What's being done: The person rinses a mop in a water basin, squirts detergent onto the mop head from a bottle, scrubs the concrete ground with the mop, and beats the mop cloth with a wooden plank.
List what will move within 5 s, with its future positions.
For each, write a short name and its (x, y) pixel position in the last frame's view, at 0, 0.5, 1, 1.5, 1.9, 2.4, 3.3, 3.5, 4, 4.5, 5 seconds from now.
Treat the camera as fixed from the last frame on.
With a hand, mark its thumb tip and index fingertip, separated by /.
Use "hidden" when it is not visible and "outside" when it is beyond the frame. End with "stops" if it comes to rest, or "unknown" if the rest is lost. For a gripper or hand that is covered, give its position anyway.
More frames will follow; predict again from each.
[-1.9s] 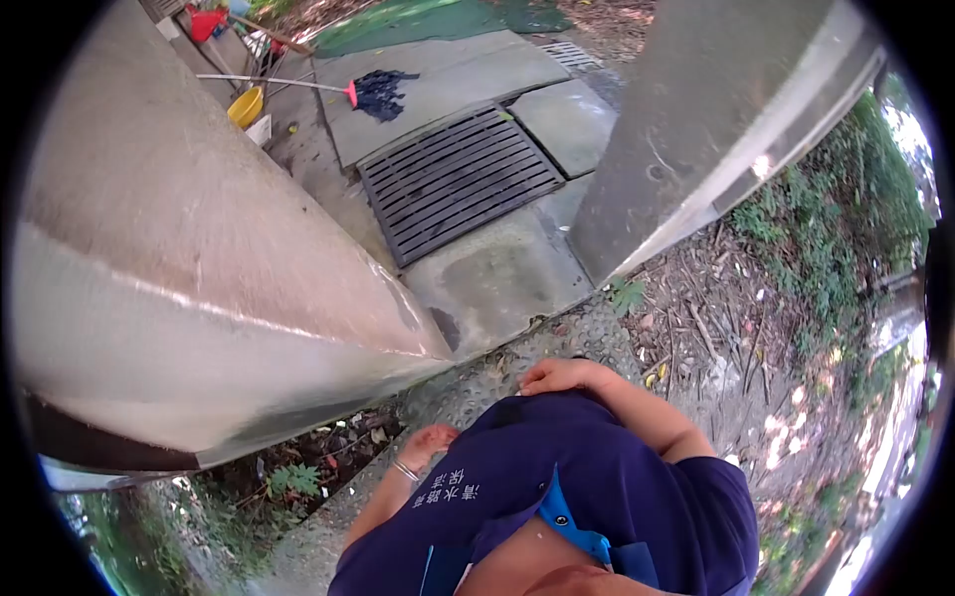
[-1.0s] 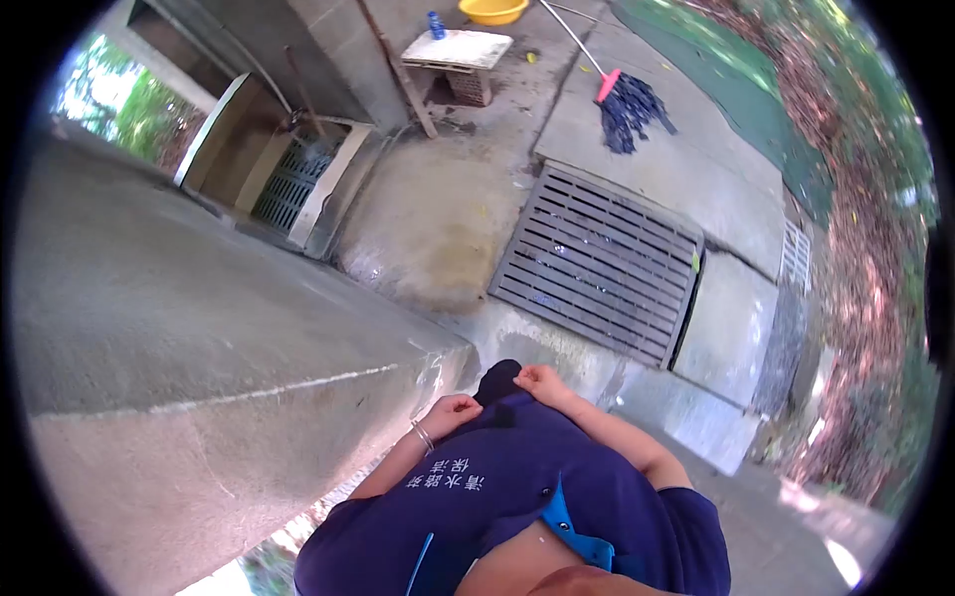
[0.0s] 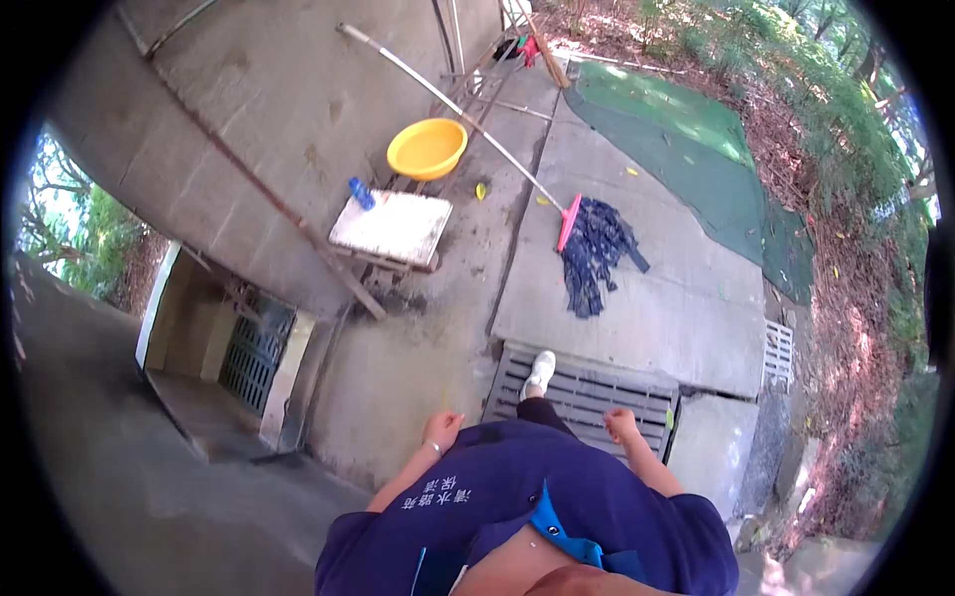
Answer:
pink-headed mop with dark cloth strips and metal handle: (492, 142) (492, 142) (492, 142) (500, 135) (583, 103) (667, 263) (655, 308) (648, 322) (579, 345) (515, 357) (510, 346)
left hand: (463, 415)/(455, 423) (495, 245)/(488, 252) (448, 105)/(428, 110) (516, 68)/(511, 72) (604, 58)/(599, 63) (652, 205)/(648, 198) (666, 271)/(664, 265) (665, 283)/(665, 286) (615, 307)/(619, 310) (548, 324)/(553, 332) (518, 353)/(517, 361)
right hand: (603, 415)/(604, 419) (615, 258)/(615, 262) (621, 261)/(620, 266) (608, 196)/(607, 203) (629, 201)/(634, 208) (767, 149)/(784, 134) (846, 536)/(850, 530) outside (219, 493)/(218, 503) (204, 267)/(201, 271) (319, 108)/(314, 113)

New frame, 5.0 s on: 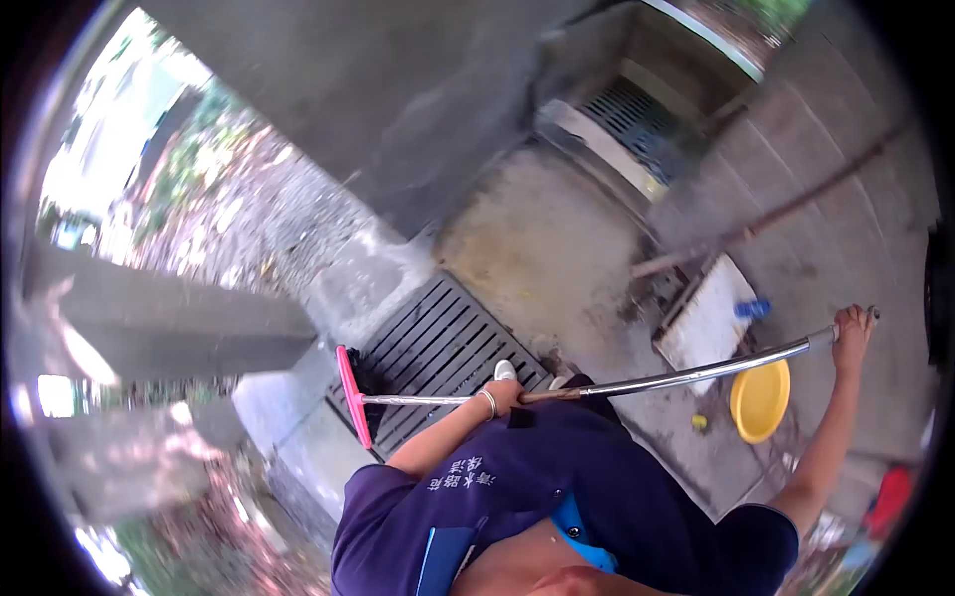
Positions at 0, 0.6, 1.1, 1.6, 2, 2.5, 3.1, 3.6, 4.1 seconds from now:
pink-headed mop with dark cloth strips and metal handle: (537, 396) (612, 351) (645, 180) (638, 142) (616, 136) (625, 130) (601, 155) (644, 116) (625, 132)
left hand: (522, 408)/(516, 402) (608, 345)/(609, 339) (641, 171)/(647, 167) (519, 175)/(515, 170) (529, 167)/(533, 164) (591, 158)/(596, 164) (565, 167)/(569, 171) (626, 119)/(633, 119) (595, 141)/(598, 143)
right hand: (844, 327)/(842, 319) (726, 564)/(730, 563) (590, 402)/(595, 405) (572, 256)/(580, 265) (521, 244)/(533, 252) (522, 174)/(535, 186) (428, 278)/(433, 283) (581, 138)/(585, 142) (495, 201)/(502, 206)

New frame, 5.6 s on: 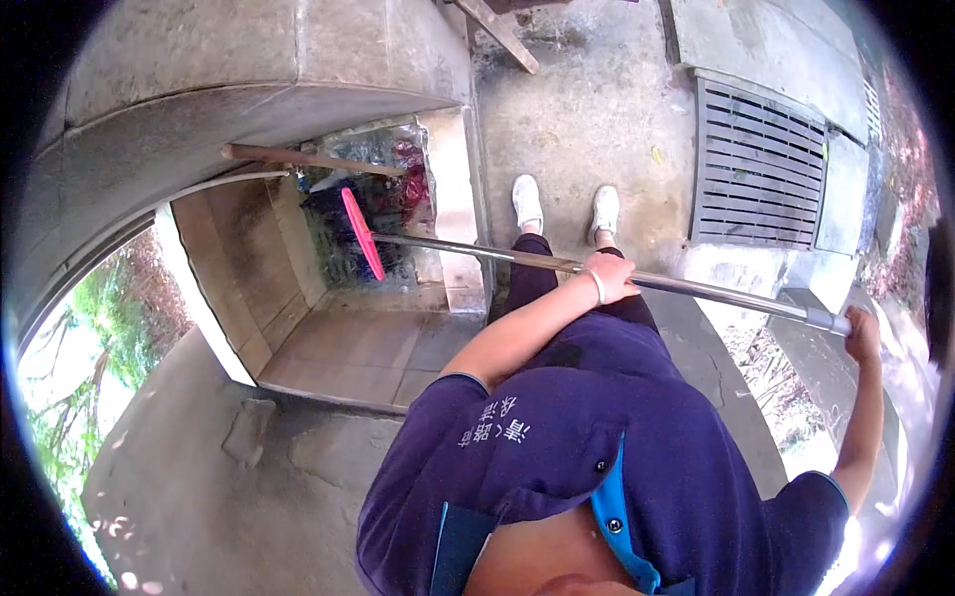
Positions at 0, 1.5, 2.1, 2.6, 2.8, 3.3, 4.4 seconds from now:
pink-headed mop with dark cloth strips and metal handle: (560, 264) (525, 257) (414, 239) (464, 271) (510, 256) (504, 269) (465, 260)
left hand: (636, 291)/(621, 279) (581, 276)/(557, 266) (441, 244)/(432, 241) (532, 255)/(518, 248) (588, 256)/(575, 249) (574, 277)/(562, 271) (534, 264)/(523, 260)
right hand: (853, 330)/(850, 319) (806, 300)/(798, 287) (673, 216)/(660, 205) unknown

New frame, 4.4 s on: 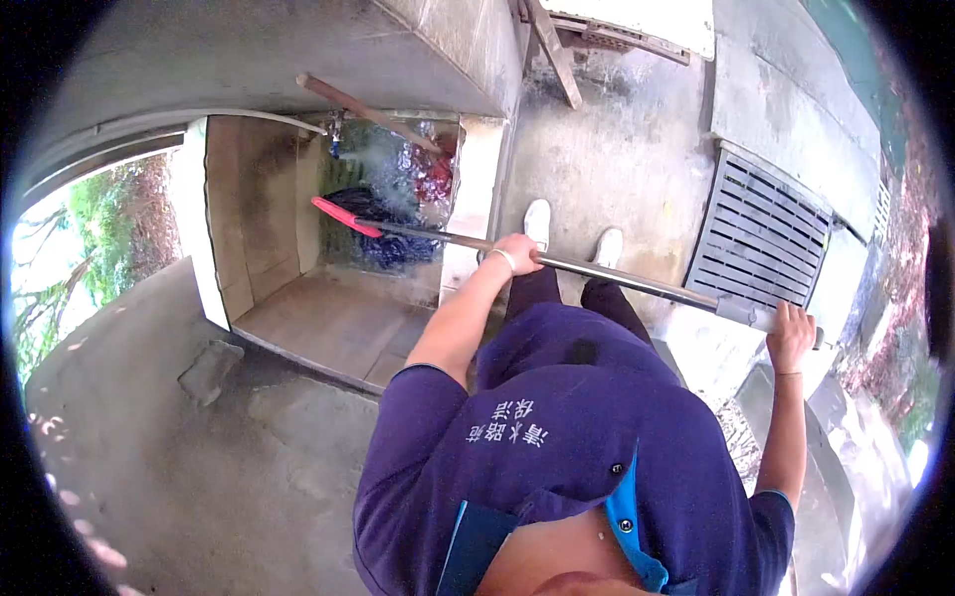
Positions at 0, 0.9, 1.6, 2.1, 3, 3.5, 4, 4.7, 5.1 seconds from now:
pink-headed mop with dark cloth strips and metal handle: (485, 244) (475, 251) (450, 252) (522, 263) (492, 226) (555, 268) (460, 244) (440, 230) (455, 218)
left hand: (543, 268)/(532, 263) (504, 276)/(489, 264) (455, 263)/(448, 254) (581, 297)/(572, 289) (519, 250)/(514, 242) (623, 309)/(611, 294) (467, 256)/(456, 248) (454, 238)/(448, 233) (494, 216)/(479, 208)
right hand: (785, 324)/(784, 305) (715, 334)/(713, 330) (658, 327)/(656, 315) (790, 379)/(786, 373) (728, 328)/(725, 320) (813, 382)/(811, 371) (669, 322)/(664, 308) (661, 303)/(657, 286) (834, 162)/(813, 108)

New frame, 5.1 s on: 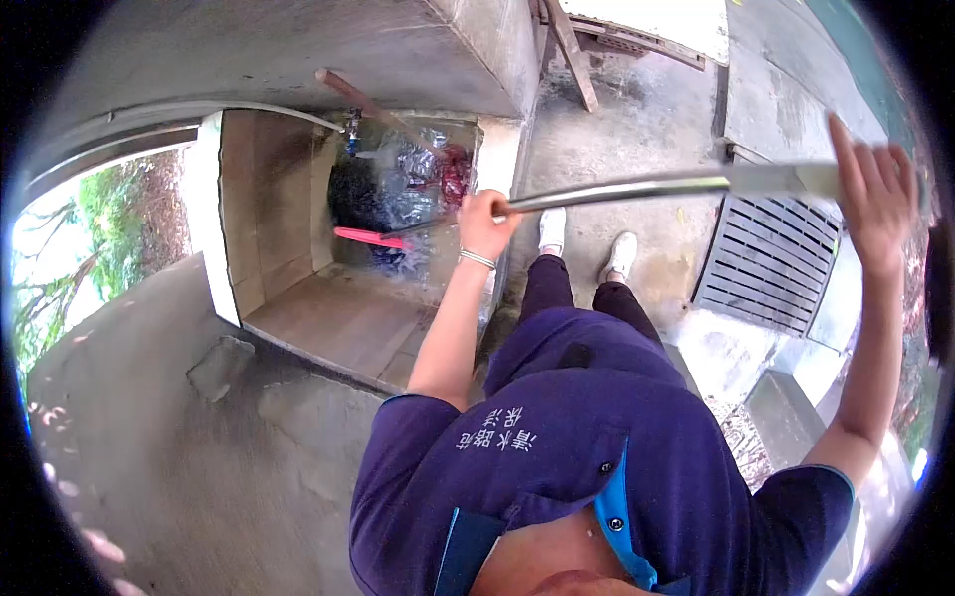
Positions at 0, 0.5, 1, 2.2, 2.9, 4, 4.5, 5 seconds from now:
pink-headed mop with dark cloth strips and metal handle: (485, 212) (557, 263) (555, 274) (492, 238) (543, 263) (450, 231) (373, 203) (178, 269)
left hand: (518, 214)/(503, 205) (627, 294)/(615, 283) (616, 304)/(608, 295) (532, 259)/(526, 255) (614, 297)/(603, 287) (469, 242)/(460, 238) (484, 197)/(471, 194) (161, 249)/(168, 258)
right hand: (849, 163)/(830, 111) (866, 339)/(877, 316) (828, 378)/(826, 371) (754, 335)/(752, 330) (819, 377)/(816, 371) (669, 299)/(663, 279) (814, 150)/(769, 45) (359, 139)/(325, 133)

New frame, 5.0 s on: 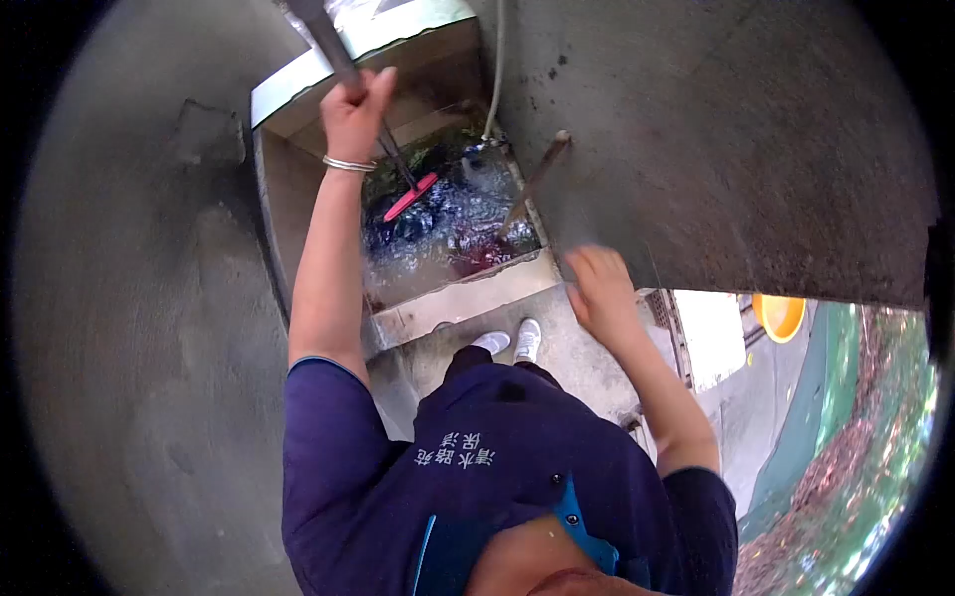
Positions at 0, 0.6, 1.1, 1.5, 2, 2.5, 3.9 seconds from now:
pink-headed mop with dark cloth strips and metal handle: (370, 113) (321, 218) (325, 216) (292, 178) (335, 173) (436, 255) (475, 319)
small red mop with wooden handle: (531, 186) (532, 187) (533, 224) (525, 325) (537, 363) (571, 355) (545, 349)
left hand: (386, 79)/(379, 94) (295, 196)/(295, 220) (289, 184)/(288, 211) (280, 136)/(280, 153) (310, 115)/(311, 134) (467, 223)/(458, 225) (483, 371)/(483, 361)
right hand: (577, 288)/(574, 260) (549, 193)/(553, 185) (564, 250)/(572, 240) (551, 411)/(554, 416) (553, 477)/(555, 481) (617, 459)/(623, 452) (584, 568)/(599, 560)

